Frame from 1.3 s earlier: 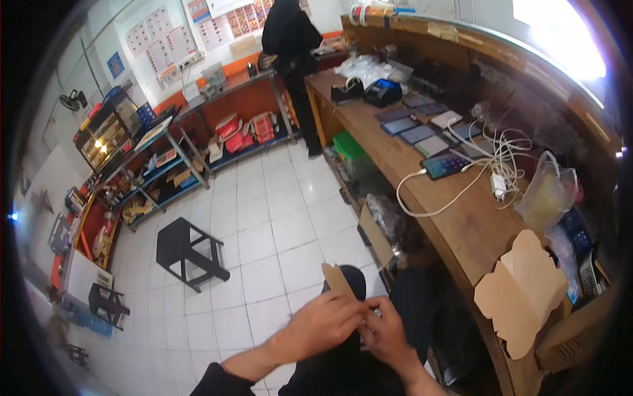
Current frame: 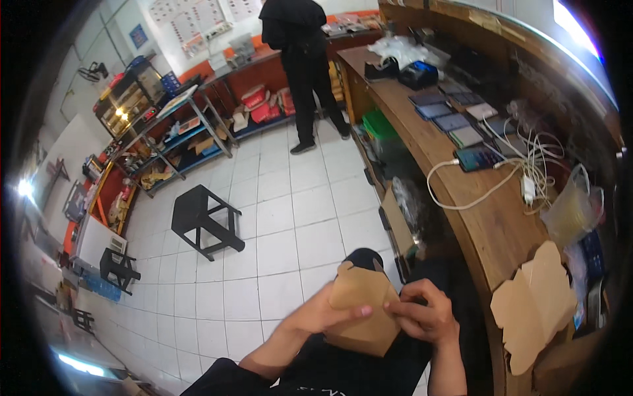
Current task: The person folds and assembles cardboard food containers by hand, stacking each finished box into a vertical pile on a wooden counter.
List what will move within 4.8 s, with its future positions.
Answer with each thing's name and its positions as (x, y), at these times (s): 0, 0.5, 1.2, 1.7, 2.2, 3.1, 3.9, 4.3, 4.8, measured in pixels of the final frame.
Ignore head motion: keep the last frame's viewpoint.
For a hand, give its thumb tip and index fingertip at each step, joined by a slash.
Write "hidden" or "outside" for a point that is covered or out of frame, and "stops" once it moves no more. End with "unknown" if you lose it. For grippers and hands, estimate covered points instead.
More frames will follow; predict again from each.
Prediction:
brown cardboard food box: (362, 310) (369, 279) (379, 306) (341, 281) (344, 296) (353, 271) (353, 278) (346, 295) (360, 303)
left hand: (371, 305)/(373, 277) (377, 292)/(372, 267) (359, 317)/(364, 308) (374, 317)/(382, 309) (357, 315)/(359, 293) (369, 284)/(369, 274) (366, 298)/(369, 286) (358, 324)/(362, 317) (363, 338)/(363, 326)
right hand: (394, 310)/(386, 298) (383, 304)/(392, 282) (409, 287)/(413, 275) (384, 313)/(385, 299) (386, 317)/(379, 311) (371, 285)/(382, 286) (367, 295)/(389, 260) (379, 319)/(379, 300) (388, 327)/(399, 319)

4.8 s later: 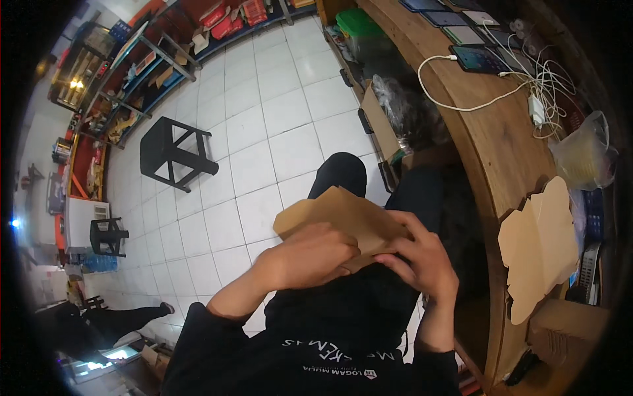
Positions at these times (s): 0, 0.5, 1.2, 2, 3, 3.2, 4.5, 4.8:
brown cardboard food box: (341, 223) (393, 237) (308, 180) (312, 231) (313, 200) (305, 199) (414, 308) hidden
left hand: (348, 269)/(347, 253) (335, 254)/(351, 206) (331, 221)/(332, 214) (308, 259)/(313, 243) (325, 221)/(325, 194) (335, 234)/(337, 211) (339, 186)/(350, 93) unknown
right hand: (379, 256)/(392, 244) (414, 199)/(402, 207) (338, 234)/(346, 203) (343, 235)/(338, 223) (330, 210)/(347, 215) (330, 218)/(346, 205) (390, 331)/(517, 248) unknown

